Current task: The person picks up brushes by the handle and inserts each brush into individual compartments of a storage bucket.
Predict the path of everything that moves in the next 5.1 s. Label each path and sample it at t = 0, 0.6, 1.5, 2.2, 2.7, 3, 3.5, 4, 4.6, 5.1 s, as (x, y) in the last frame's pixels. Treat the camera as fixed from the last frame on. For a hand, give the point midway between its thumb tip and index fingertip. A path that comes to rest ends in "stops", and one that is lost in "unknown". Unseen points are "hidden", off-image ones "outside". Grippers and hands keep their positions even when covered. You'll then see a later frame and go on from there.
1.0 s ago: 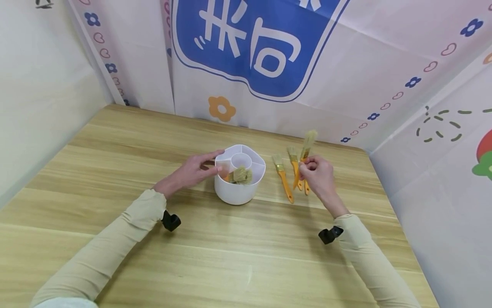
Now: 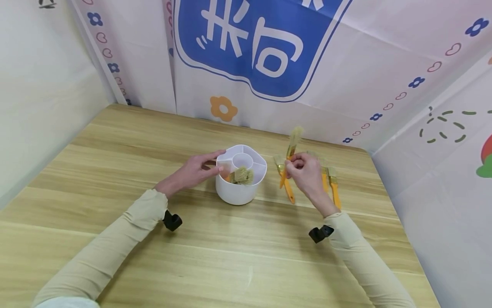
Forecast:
orange-handled paintbrush: (290, 155) (283, 154) (274, 150) (258, 157) (248, 164) stops
right hand: (280, 161) (274, 161) (265, 155) (251, 166) (247, 175) (247, 176) (246, 176) (250, 171) (261, 170) (272, 172)

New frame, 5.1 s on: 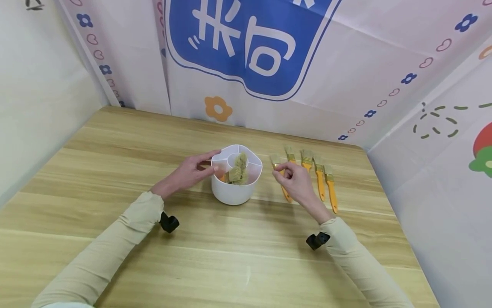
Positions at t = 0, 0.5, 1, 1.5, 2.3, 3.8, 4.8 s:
orange-handled paintbrush: (331, 186) (331, 186) (331, 186) (331, 186) (331, 186) (326, 181) (324, 170)
right hand: (267, 172) (276, 174) (287, 177) (298, 180) (313, 183) (325, 186) (321, 177)

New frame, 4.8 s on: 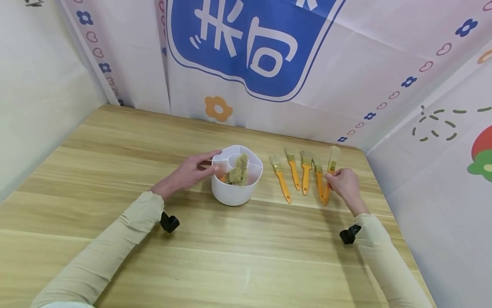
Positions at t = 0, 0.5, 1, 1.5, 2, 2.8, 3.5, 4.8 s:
orange-handled paintbrush: (331, 175) (323, 172) (318, 170) (312, 167) (302, 165) (293, 164) (286, 162) (274, 157)
right hand: (321, 179) (315, 174) (310, 173) (304, 171) (294, 169) (284, 167) (277, 165) (265, 159)

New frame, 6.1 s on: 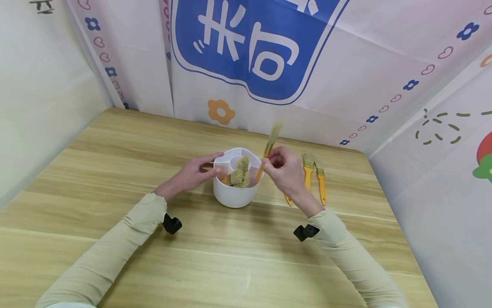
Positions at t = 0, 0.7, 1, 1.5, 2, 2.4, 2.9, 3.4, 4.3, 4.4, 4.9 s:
orange-handled paintbrush: (266, 155) (260, 162) (256, 164) (251, 168) (248, 170) (248, 170) (242, 172) stops
right hand: (258, 159) (251, 169) (250, 172) (248, 176) (246, 177) (246, 178) (264, 170) (285, 177) (301, 183) (302, 183) (311, 183)

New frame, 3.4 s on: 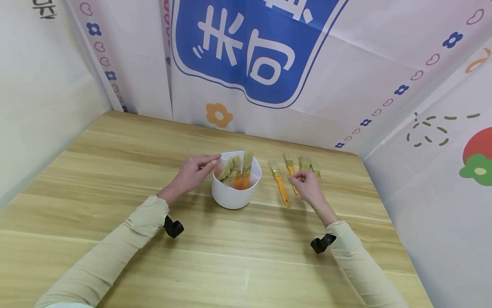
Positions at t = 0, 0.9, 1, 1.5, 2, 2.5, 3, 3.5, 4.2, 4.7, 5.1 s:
right hand: (283, 179) (297, 184) (299, 184) (307, 185) (312, 186) (314, 186) (311, 188) (312, 186) stops

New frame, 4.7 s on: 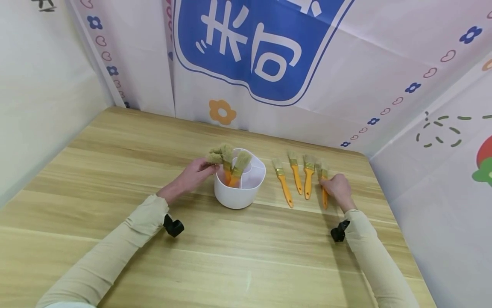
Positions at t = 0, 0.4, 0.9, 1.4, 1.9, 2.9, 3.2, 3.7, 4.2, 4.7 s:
orange-handled paintbrush: (324, 182) (325, 181) (327, 178) (322, 174) (317, 172) (305, 168) (301, 165) (298, 163) (293, 160) (291, 158)
right hand: (317, 185) (318, 185) (317, 182) (313, 177) (308, 175) (295, 171) (291, 169) (286, 166) (280, 164) (277, 161)

